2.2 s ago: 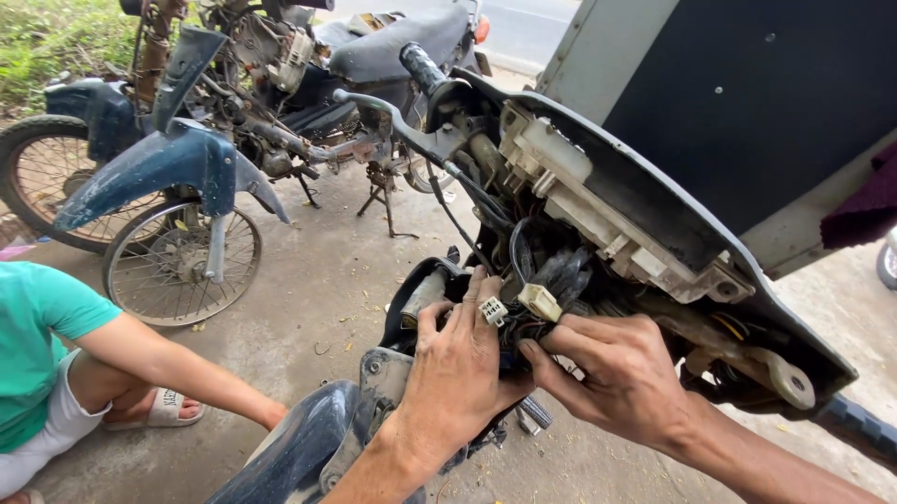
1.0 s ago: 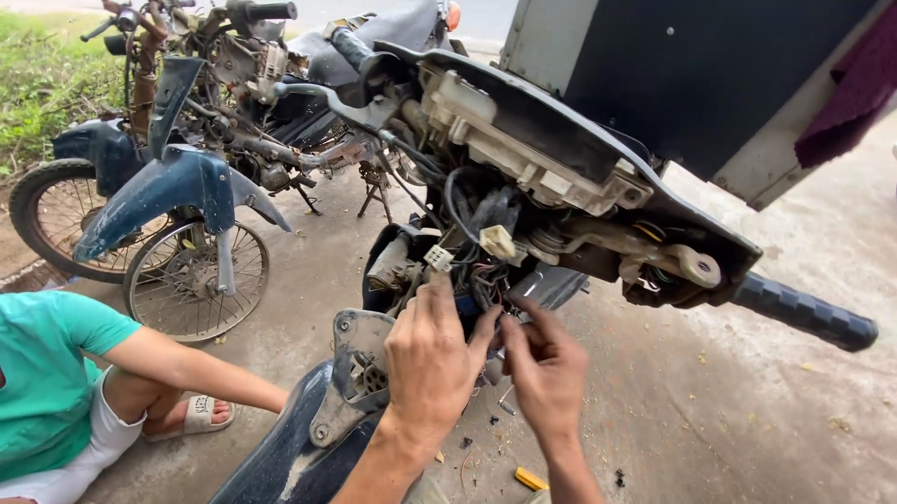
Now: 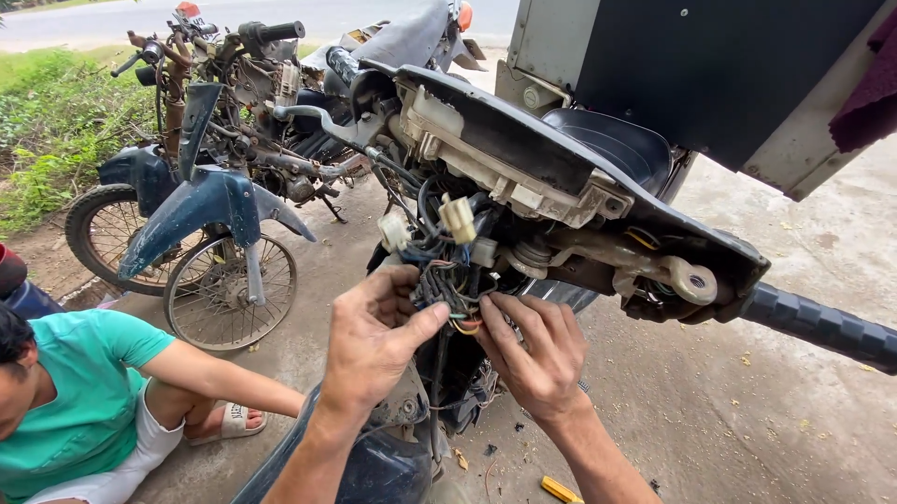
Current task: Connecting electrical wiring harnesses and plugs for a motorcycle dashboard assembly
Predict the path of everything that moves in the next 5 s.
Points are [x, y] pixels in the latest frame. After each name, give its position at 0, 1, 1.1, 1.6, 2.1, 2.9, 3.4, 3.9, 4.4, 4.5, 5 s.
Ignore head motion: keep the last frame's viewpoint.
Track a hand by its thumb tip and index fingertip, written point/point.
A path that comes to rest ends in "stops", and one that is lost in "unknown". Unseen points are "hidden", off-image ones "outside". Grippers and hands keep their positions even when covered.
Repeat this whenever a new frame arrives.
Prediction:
wiring harness bundle with plugs: [448, 273] [453, 231] [449, 229] [455, 223] [448, 219] [479, 227] [474, 235] [480, 242] [469, 242] [467, 242] [458, 238]
left hand: [442, 317]/[429, 279] [435, 262]/[427, 221] [434, 259]/[430, 217] [425, 270]/[430, 217] [437, 249]/[425, 205] [423, 277]/[430, 183] [422, 225]/[411, 205] [411, 283]/[439, 214] [436, 252]/[405, 205] [437, 252]/[404, 203] [430, 257]/[411, 220]
right hand: [474, 320]/[482, 308] [467, 306]/[474, 289] [466, 313]/[471, 292] [460, 283]/[463, 285] [475, 310]/[464, 300] [466, 276]/[479, 289] [480, 313]/[482, 297] [486, 313]/[490, 297] [468, 305]/[477, 290] [460, 306]/[468, 282] [432, 298]/[451, 284]

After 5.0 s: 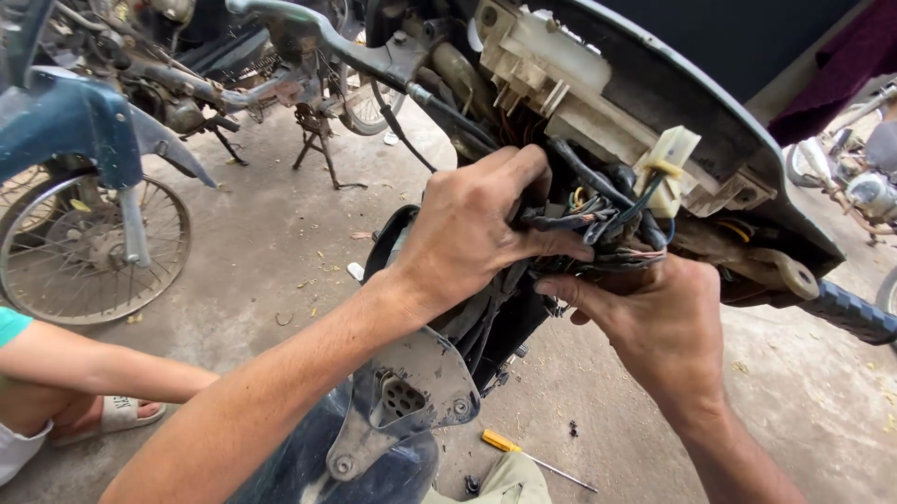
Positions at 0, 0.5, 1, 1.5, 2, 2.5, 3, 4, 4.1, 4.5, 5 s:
wiring harness bundle with plugs: [605, 224] [609, 232] [616, 217] [628, 225] [622, 212] [626, 207] [601, 188] [612, 227] [611, 227] [627, 226] [617, 243]
left hand: [584, 249]/[544, 196] [595, 300]/[512, 207] [563, 288]/[526, 197] [569, 273]/[528, 186] [547, 275]/[520, 198] [533, 280]/[509, 197] [500, 269]/[507, 191] [491, 286]/[512, 206] [493, 284]/[513, 206] [509, 282]/[510, 200] [518, 267]/[522, 212]
right hand: [545, 293]/[564, 275] [574, 300]/[591, 287] [650, 264]/[555, 254] [633, 250]/[570, 250] [583, 269]/[574, 251] [568, 275]/[572, 252] [543, 276]/[581, 252] [533, 276]/[553, 282] [535, 275]/[554, 285] [540, 284]/[555, 277] [534, 376]/[564, 324]

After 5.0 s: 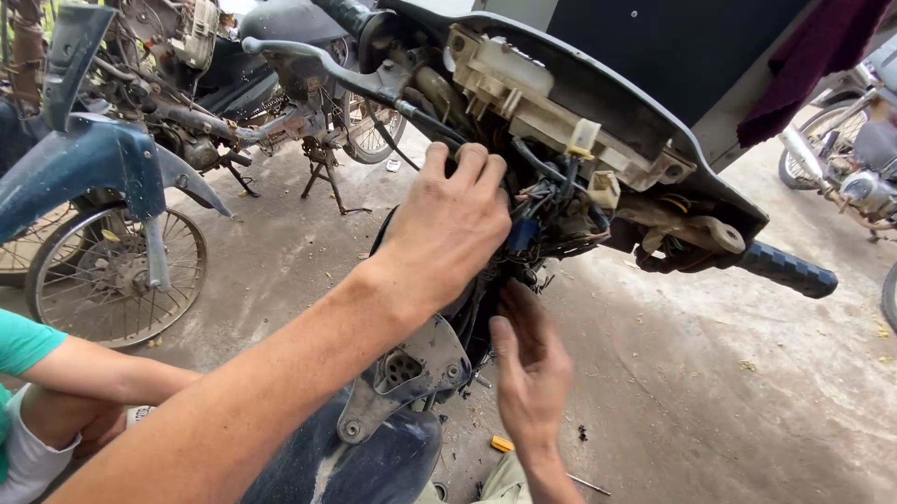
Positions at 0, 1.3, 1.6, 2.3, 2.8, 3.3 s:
wiring harness bundle with plugs: [554, 213] [575, 210] [578, 209] [544, 216] [562, 209] [548, 217]
left hand: [477, 240]/[475, 193] [505, 228]/[509, 172] [512, 217]/[525, 156] [476, 210]/[512, 164] [492, 191]/[499, 153] [478, 211]/[505, 162]
right hand: [491, 324]/[518, 284] [503, 272]/[498, 246] [498, 278]/[491, 253] [490, 261]/[479, 245] [417, 270]/[411, 255] [478, 254]/[475, 242]

